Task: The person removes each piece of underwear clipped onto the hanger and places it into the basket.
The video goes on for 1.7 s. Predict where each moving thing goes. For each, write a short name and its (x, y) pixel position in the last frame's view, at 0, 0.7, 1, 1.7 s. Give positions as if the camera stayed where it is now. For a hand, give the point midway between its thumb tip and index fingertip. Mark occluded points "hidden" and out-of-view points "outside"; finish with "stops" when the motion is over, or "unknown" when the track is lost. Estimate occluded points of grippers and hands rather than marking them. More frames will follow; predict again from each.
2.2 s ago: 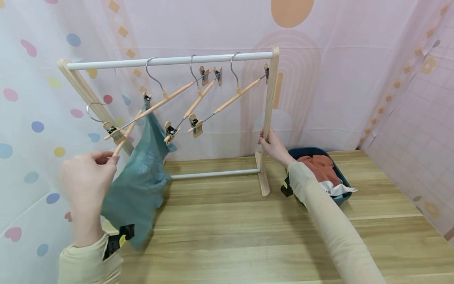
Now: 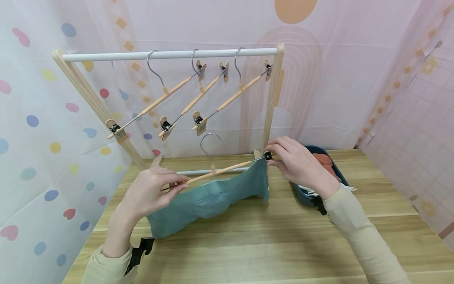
teal underwear: (209, 200) (214, 202) (216, 206) (214, 222)
left hand: (178, 183) (183, 183) (183, 183) (188, 184)

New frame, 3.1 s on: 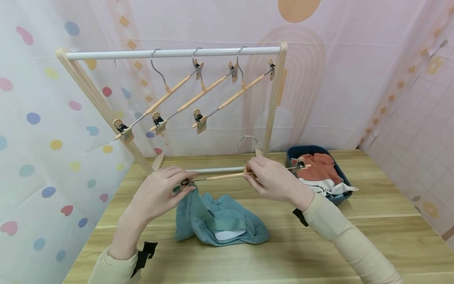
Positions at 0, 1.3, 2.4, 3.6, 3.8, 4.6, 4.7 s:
wooden clip hanger: (245, 174) (246, 172) (244, 172) (225, 142) (228, 131) (243, 94) (245, 90)
left hand: (185, 182) (176, 186) (198, 183) (182, 162) (187, 152) (204, 114) (205, 111)
right hand: (235, 175) (237, 174) (234, 173) (258, 137) stops

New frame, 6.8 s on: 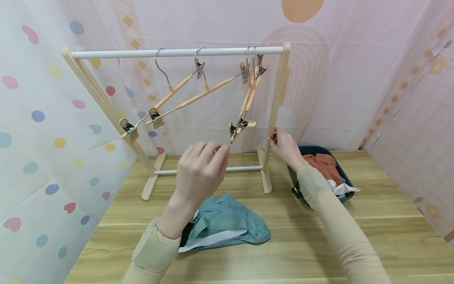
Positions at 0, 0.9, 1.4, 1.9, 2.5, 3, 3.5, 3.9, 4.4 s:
teal underwear: (223, 223) (223, 223) (222, 223) (223, 221) (223, 220) (218, 213) (206, 202) (206, 196) (209, 204)
left hand: (216, 149) (190, 199) (184, 208) (178, 206) (172, 189) (168, 169) (166, 148) (167, 138) (159, 142)
right hand: (258, 137) (258, 137) (258, 137) (259, 144) (236, 196) (228, 220) (224, 223) (220, 220) (236, 195)

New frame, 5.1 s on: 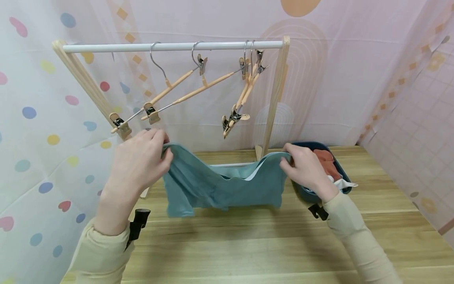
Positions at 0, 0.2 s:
right hand: (272, 158) (284, 152)

